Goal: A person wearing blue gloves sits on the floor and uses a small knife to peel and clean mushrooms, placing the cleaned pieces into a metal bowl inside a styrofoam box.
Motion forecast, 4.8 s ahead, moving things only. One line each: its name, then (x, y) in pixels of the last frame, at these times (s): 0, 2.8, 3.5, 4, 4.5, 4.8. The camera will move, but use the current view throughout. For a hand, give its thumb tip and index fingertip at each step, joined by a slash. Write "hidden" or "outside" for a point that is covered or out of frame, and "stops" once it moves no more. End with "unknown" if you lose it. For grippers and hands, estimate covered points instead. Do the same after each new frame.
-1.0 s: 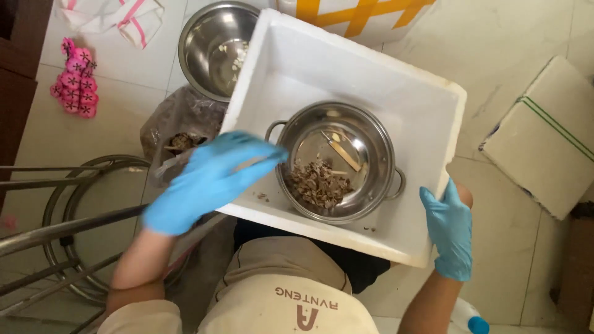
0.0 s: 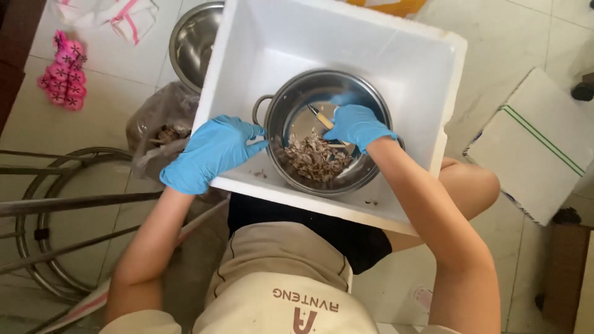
small wooden-handled knife: (324, 120) (326, 122) (327, 112) (334, 99) (348, 84) (365, 61)
left hand: (262, 142)/(260, 130) (229, 261)/(222, 238) unknown
right hand: (322, 138)/(338, 127) (340, 125)/(328, 114) (336, 115)/(335, 109) (354, 115)/(342, 117) (350, 100)/(351, 87) (371, 70)/(368, 69)

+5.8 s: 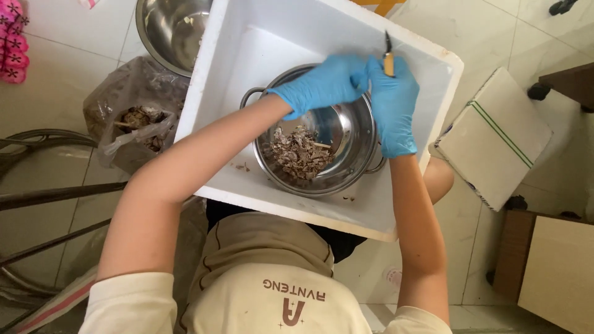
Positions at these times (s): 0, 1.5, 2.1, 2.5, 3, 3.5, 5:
white styrofoam box: (317, 111) (317, 111) (331, 131) (321, 109) (349, 114) stops
small wooden-handled knife: (389, 58) (348, 78) (290, 218) (306, 187) (433, 208) (366, 95) (371, 101)
steel bowl with garlic slices: (178, 30) (191, 23) outside outside (348, 104) (330, 134) (342, 137)
left hand: (351, 91)/(358, 92) (152, 39)/(151, 31) outside outside (271, 98)/(279, 66) (290, 115)/(280, 107) (340, 86)/(347, 95)
right hand: (376, 58)/(377, 73) (326, 83)/(317, 103) (280, 225)/(299, 221) (294, 196)/(308, 203) (387, 202)/(392, 196) (340, 94)/(348, 81) (374, 103)/(363, 85)

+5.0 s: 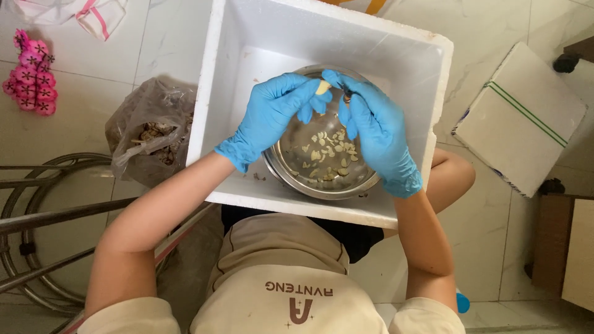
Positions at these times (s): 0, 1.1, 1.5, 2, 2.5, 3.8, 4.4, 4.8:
small wooden-handled knife: (347, 95) (338, 103) (329, 101) (327, 103) (347, 112) (325, 104) (372, 56) (390, 62)
peeled garlic clove: (323, 87) (313, 91) (316, 95) (316, 97) (315, 96) (316, 101) (319, 100) (324, 103)
left hand: (315, 83)/(324, 92) (306, 83)/(314, 116) (307, 90)/(319, 120) (312, 102)/(328, 106) (304, 90)/(315, 124) (307, 99)/(319, 125) (314, 95)/(318, 122) (317, 101)/(323, 120)
right hand: (350, 96)/(337, 80) (342, 103)/(328, 77) (332, 107)/(326, 82) (330, 111)/(324, 87) (331, 108)/(332, 90) (329, 108)/(328, 88) (374, 63)/(375, 45) (393, 67)/(390, 66)

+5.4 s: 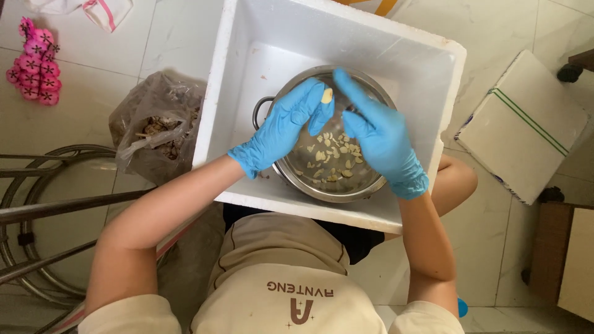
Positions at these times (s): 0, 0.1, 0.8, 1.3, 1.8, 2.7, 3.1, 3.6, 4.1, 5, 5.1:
small wooden-handled knife: (352, 110) (371, 99) (311, 114) (341, 79) (380, 69) (344, 104) (339, 106) stops
peeled garlic clove: (327, 96) (318, 84) (306, 69) (313, 73) (326, 86) (330, 94) stops
left hand: (320, 88)/(332, 113) (311, 78)/(323, 107) (296, 64)/(300, 95) (303, 69)/(308, 101) (324, 82)/(321, 115) (321, 91)/(340, 104) (321, 97)/(342, 84) (315, 92)/(339, 84) (314, 97)/(332, 94) (315, 98)/(333, 84) (315, 100)/(332, 85)
right hand: (350, 111)/(349, 76) (340, 96)/(344, 74) (295, 108)/(302, 111) (331, 74)/(332, 80) (384, 69)/(368, 49) (340, 110)/(338, 84) (334, 111)/(333, 87) (334, 107)/(333, 86) (336, 106)/(332, 83) (336, 110)/(334, 82) (334, 111)/(334, 85)

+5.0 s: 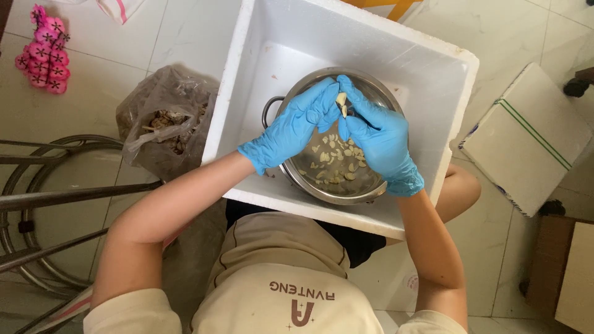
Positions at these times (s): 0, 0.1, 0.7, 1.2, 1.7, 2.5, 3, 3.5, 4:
left hand: (327, 101)/(345, 88) (326, 103)/(343, 89) (332, 102)/(346, 95) (337, 103)/(348, 87) (329, 103)/(342, 85) (332, 107)/(345, 103) (333, 101)/(347, 96) (335, 99)/(349, 87) (333, 98)/(331, 75)

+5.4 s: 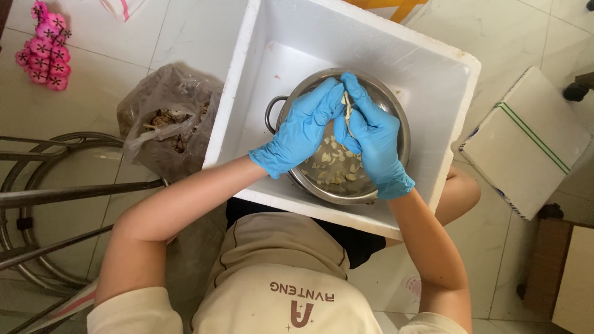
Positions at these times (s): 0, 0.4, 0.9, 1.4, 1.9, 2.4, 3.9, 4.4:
left hand: (341, 107)/(344, 81) (341, 108)/(343, 79) (344, 105)/(350, 77) (342, 109)/(344, 79) (340, 109)/(343, 81) (342, 107)/(349, 81) (338, 100)/(348, 87) (336, 94)/(351, 90)

